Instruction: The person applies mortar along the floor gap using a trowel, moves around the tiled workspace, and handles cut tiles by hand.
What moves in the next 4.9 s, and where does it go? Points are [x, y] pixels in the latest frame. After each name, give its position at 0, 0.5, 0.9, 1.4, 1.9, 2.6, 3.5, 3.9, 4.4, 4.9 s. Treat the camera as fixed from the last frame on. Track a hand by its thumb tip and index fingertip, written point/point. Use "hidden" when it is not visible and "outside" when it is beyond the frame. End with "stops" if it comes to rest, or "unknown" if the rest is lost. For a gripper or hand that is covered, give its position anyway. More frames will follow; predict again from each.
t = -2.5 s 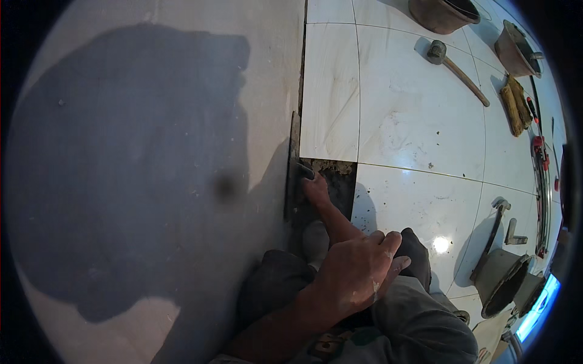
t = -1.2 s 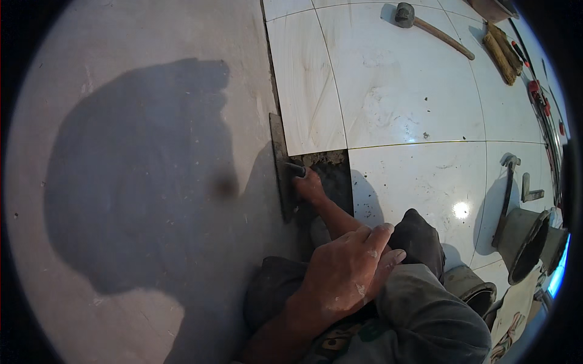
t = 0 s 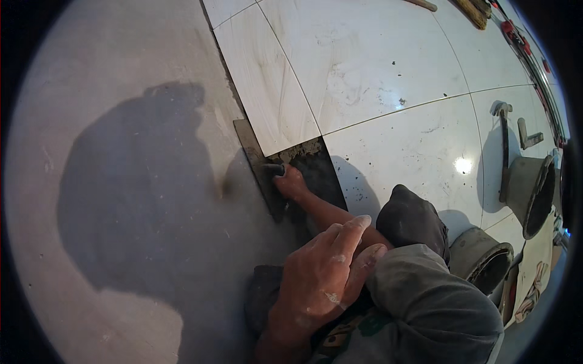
flat metal plastering trowel: [261, 170] [260, 171] [262, 170] [263, 169] [263, 166] [268, 163] [271, 160] [263, 163] [264, 164] [261, 170]
right hand: [276, 177]/[278, 171] [275, 176]/[278, 171] [275, 176]/[281, 169] [277, 174]/[281, 168] [276, 172]/[280, 166] [280, 169]/[285, 161] [277, 170]/[283, 163] [275, 171]/[277, 169] [272, 169]/[279, 167] [268, 170]/[276, 173]

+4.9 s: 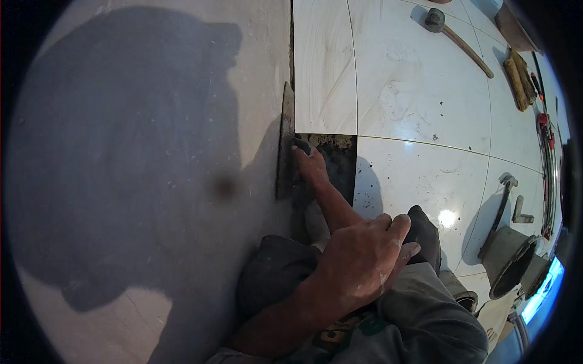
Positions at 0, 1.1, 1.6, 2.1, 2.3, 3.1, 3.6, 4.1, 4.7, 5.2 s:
flat metal plastering trowel: [286, 144] [284, 133] [285, 134] [286, 139] [285, 140] [288, 145] [289, 159] [293, 176] [330, 175] [374, 146]
left hand: [411, 250]/[398, 225] [405, 248]/[403, 221] [407, 249]/[402, 221] [407, 249]/[402, 221] [408, 249]/[403, 220] [409, 250]/[401, 221] [414, 263]/[400, 242] [406, 275]/[391, 256] [393, 259]/[374, 246] [403, 249]/[383, 229]
right hand: [295, 147]/[298, 153] [292, 131]/[292, 144] [293, 134]/[294, 148] [294, 139]/[294, 150] [294, 140]/[294, 152] [295, 147]/[297, 157] [299, 160]/[297, 166] [304, 177]/[302, 181] [339, 169]/[337, 179] [387, 150]/[383, 159]

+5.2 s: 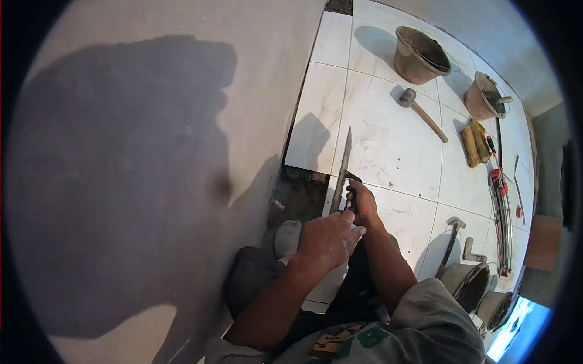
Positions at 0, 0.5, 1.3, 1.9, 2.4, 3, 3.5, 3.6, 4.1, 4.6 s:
right hand: [352, 181]/[348, 188] [348, 188]/[346, 196] [357, 190]/[356, 197] [353, 191]/[352, 196] stops

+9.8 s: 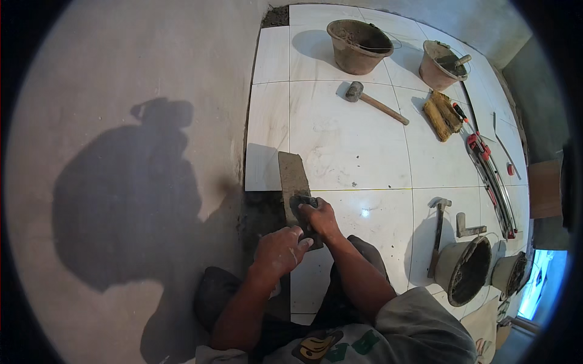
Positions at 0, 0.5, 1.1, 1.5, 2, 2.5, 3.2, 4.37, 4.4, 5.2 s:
flat metal plastering trowel: [298, 198] [296, 200] [296, 200] [299, 198] [352, 227] [512, 298] hidden hidden hidden hidden
left hand: [312, 241]/[298, 234] [312, 240]/[299, 235] [320, 239]/[307, 232] [327, 235]/[314, 230] [347, 283]/[336, 285] unknown
right hand: [303, 206]/[307, 209] [303, 206]/[307, 209] [306, 207]/[311, 209] [305, 212]/[311, 207] [358, 243]/[360, 246] [513, 319]/[506, 313] unknown

